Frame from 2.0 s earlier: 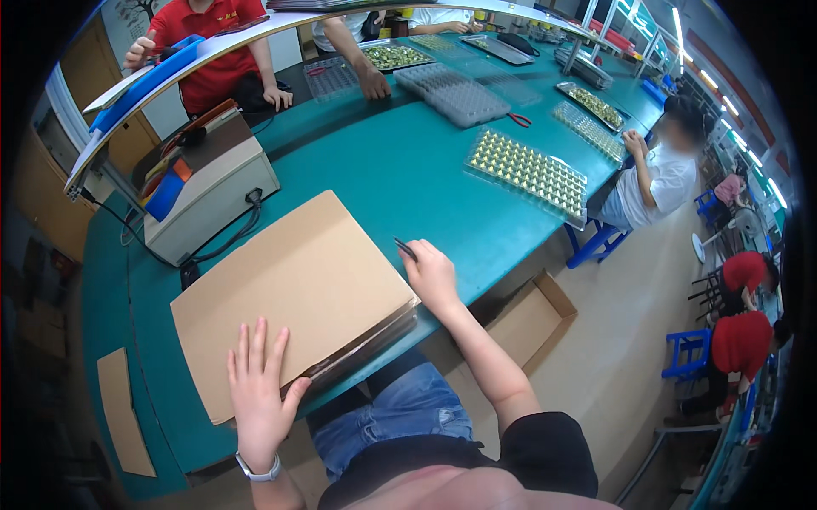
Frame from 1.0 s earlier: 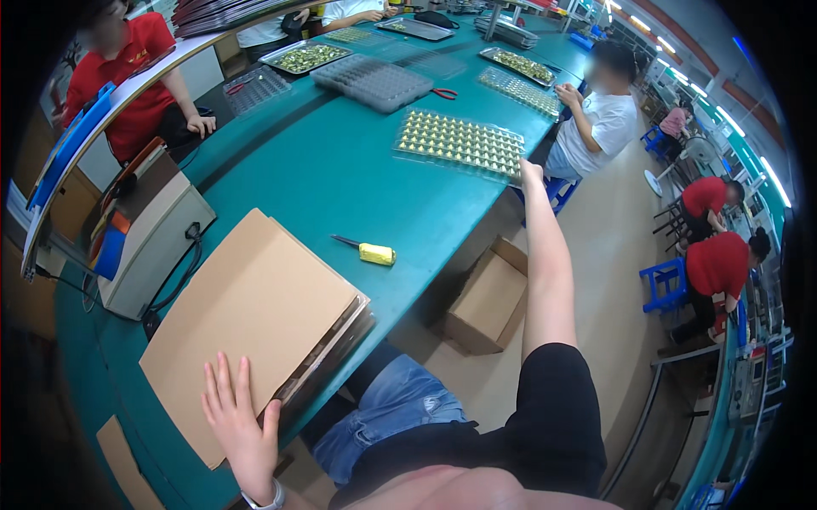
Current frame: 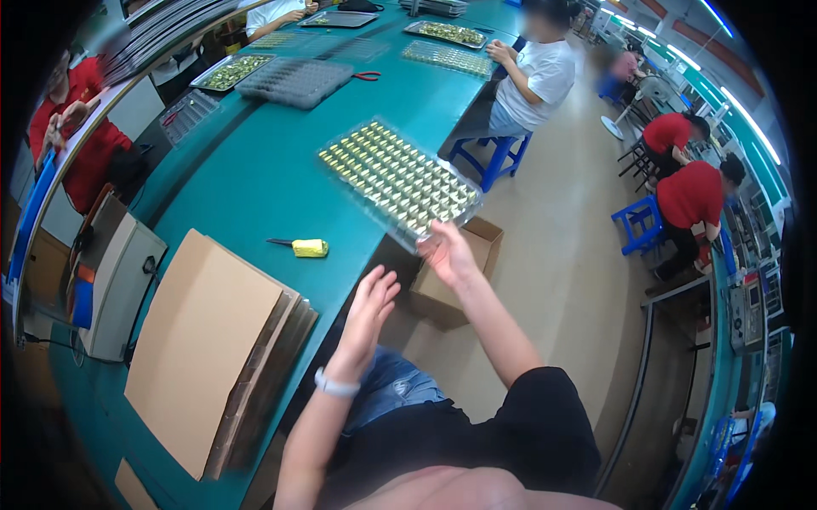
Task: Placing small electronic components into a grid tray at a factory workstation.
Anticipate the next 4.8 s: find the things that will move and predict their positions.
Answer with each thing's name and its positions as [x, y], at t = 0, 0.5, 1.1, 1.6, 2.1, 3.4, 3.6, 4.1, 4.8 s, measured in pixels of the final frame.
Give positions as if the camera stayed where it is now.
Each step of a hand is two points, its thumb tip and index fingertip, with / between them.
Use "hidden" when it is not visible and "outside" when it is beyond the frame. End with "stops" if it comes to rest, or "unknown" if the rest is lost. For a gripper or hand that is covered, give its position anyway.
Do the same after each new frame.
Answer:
clear plastic grid tray of yellow components: [400, 180] [412, 203] [411, 197] [399, 200] [345, 209] [211, 337] [209, 332] [204, 309] [214, 300]
left hand: [375, 283]/[382, 270] [386, 247]/[396, 226] [392, 253]/[398, 225] [401, 251]/[365, 217] [339, 273]/[310, 208] [187, 427]/[164, 390] [183, 430]/[163, 391] [172, 444]/[156, 404] [199, 444]/[160, 406]
right hand: [436, 221]/[432, 216] [443, 282]/[436, 253] [463, 164]/[441, 183] [436, 170]/[427, 179] [425, 145]/[407, 159] [283, 291]/[281, 286] [274, 293]/[275, 289] [252, 322]/[261, 312] [264, 348]/[273, 352]

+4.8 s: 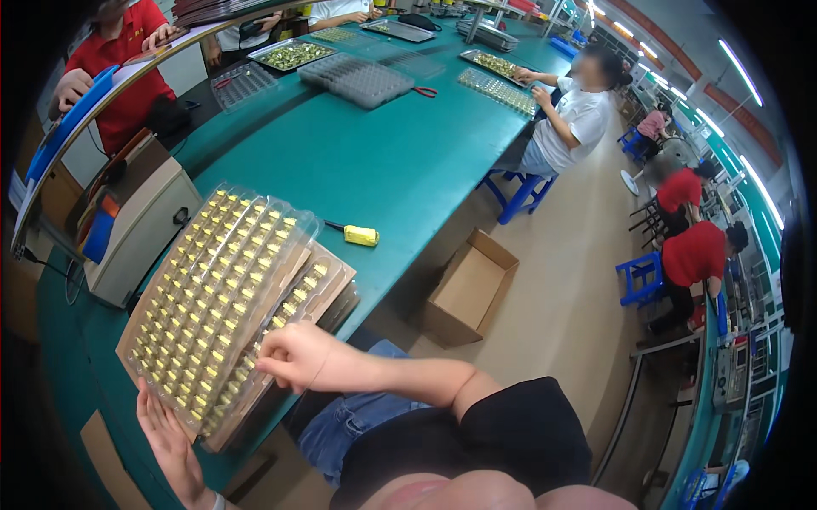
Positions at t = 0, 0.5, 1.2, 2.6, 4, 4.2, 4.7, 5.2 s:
clear plastic grid tray of yellow components: [217, 300] [216, 296] [216, 296] [212, 305] [222, 306] [222, 309] [218, 309] [217, 326]
large brown cardboard sheet: [211, 303] [214, 309] [224, 304] [226, 313] [226, 313] [225, 316] [225, 311] [225, 319]
left hand: [174, 434]/[139, 383] [224, 429]/[165, 401] [205, 426]/[170, 412] [210, 424]/[165, 417] [192, 422]/[158, 417] [195, 422]/[159, 420] [202, 418]/[166, 423] [225, 412]/[171, 427]
right hand: [259, 357]/[266, 361] [309, 255]/[299, 207] [323, 271]/[311, 228] [332, 276]/[324, 240] [322, 282]/[318, 243] [324, 281]/[315, 245] [328, 269]/[321, 235] [337, 270]/[334, 217]

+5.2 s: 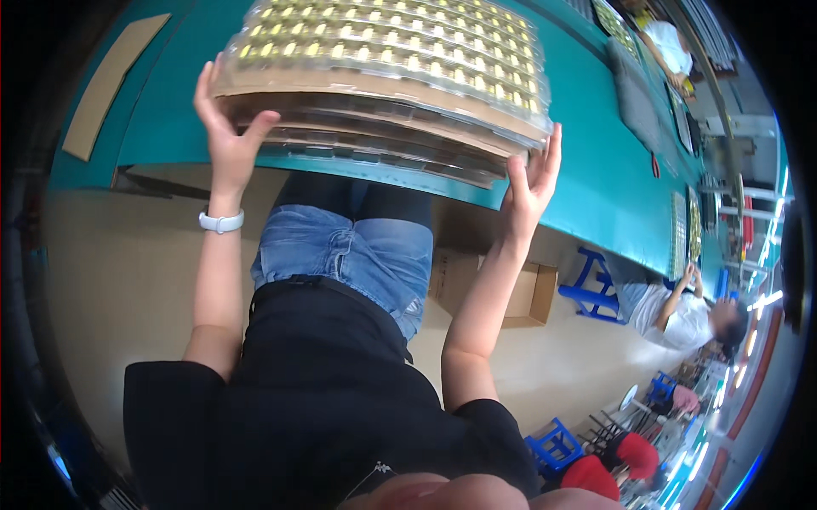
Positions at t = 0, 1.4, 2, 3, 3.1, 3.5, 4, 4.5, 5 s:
clear plastic grid tray of yellow components: [389, 48] [404, 55] [407, 50] [404, 50] [403, 49] [395, 47] [388, 46] [383, 48] [380, 48]
large brown cardboard sheet: [383, 61] [401, 67] [402, 64] [398, 64] [396, 63] [389, 61] [380, 62] [373, 62] [372, 60]
left hand: [279, 109]/[214, 67] [270, 131]/[251, 104] [266, 116]/[238, 93] [288, 127]/[245, 103] [287, 127]/[246, 104] [290, 129]/[247, 108] [286, 145]/[240, 98] [283, 124]/[243, 88] [265, 105]/[238, 74]
right hand: [513, 154]/[555, 129] [469, 166]/[500, 138] [476, 157]/[504, 133] [494, 169]/[516, 143] [490, 171]/[516, 143] [487, 169]/[516, 142] [504, 171]/[530, 147] stops

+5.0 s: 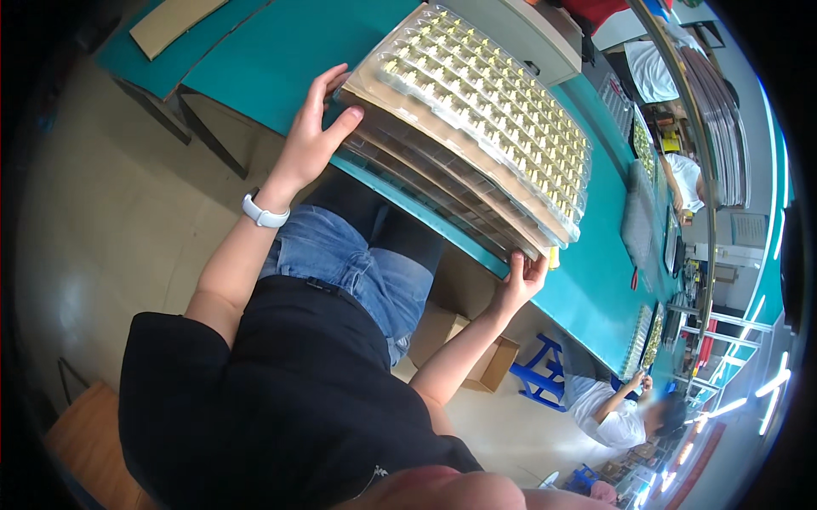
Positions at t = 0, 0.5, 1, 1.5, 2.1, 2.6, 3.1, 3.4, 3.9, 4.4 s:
clear plastic grid tray of yellow components: [483, 115] [492, 106] [505, 118] [506, 127] [510, 127] [512, 121] [513, 104] stops
large brown cardboard sheet: [472, 122] [483, 114] [498, 124] [499, 132] [504, 132] [506, 126] [509, 107] stops
left hand: [359, 110]/[343, 65] [347, 101]/[335, 55] [360, 92]/[362, 43] [348, 86]/[349, 44] [338, 89]/[339, 46] [324, 84]/[332, 49] unknown
right hand: [517, 251]/[540, 237] [514, 249]/[539, 237] [537, 238]/[556, 220] [522, 240]/[552, 224] [525, 237]/[551, 227] [540, 256]/[554, 235] [532, 235]/[542, 236] [531, 237]/[540, 238] [530, 226]/[536, 233] [528, 223]/[538, 229]

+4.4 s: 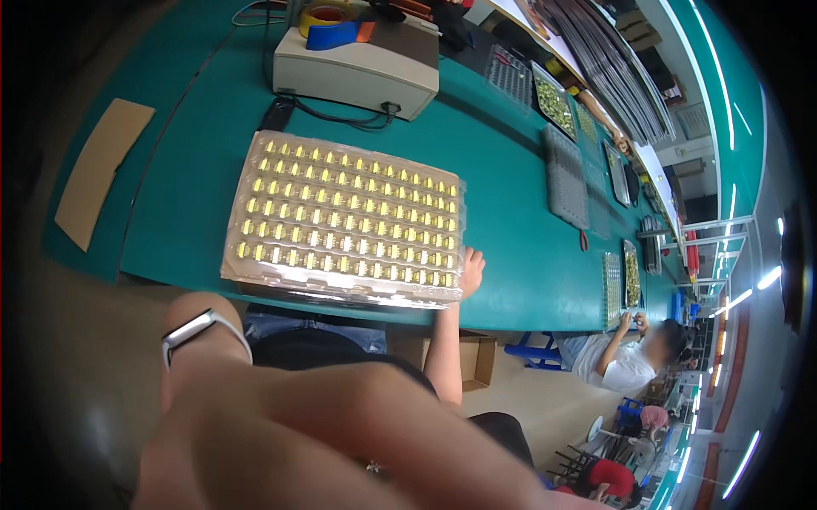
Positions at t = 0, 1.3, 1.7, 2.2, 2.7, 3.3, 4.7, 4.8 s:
black tweezers with yellow handle: [466, 275] [466, 275] [466, 275] [466, 275] [466, 275] [466, 275] [473, 256] [475, 256]
right hand: [452, 254]/[464, 256] [562, 264]/[567, 248] outside outside [551, 486]/[612, 505] [537, 452]/[534, 470] [479, 237]/[475, 224] [480, 235]/[476, 221]

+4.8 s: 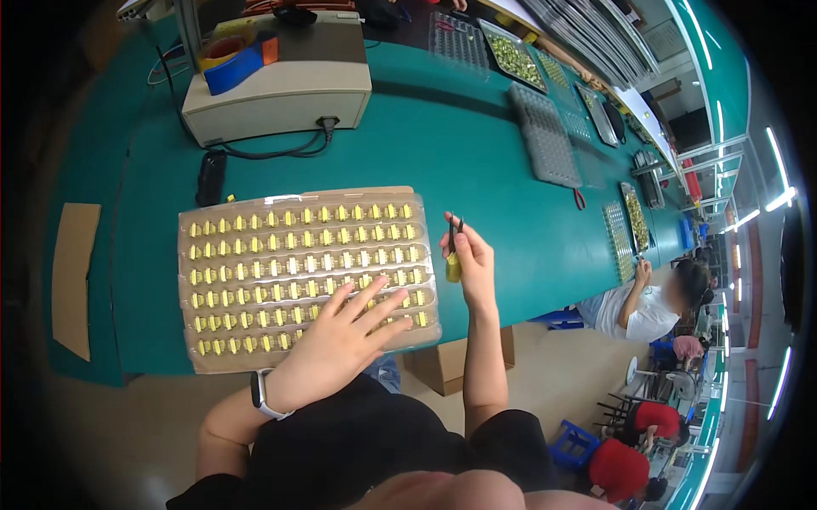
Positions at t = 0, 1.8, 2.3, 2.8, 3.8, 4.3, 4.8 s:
black tweezers with yellow handle: [453, 256] [462, 216] [456, 214] [460, 233] [462, 232] [464, 234] [463, 242]
right hand: [450, 237]/[443, 220] [437, 218]/[427, 203] [430, 216]/[418, 200] [434, 235]/[422, 220] [441, 233]/[430, 221] [442, 236]/[433, 224] [443, 246]/[434, 232]

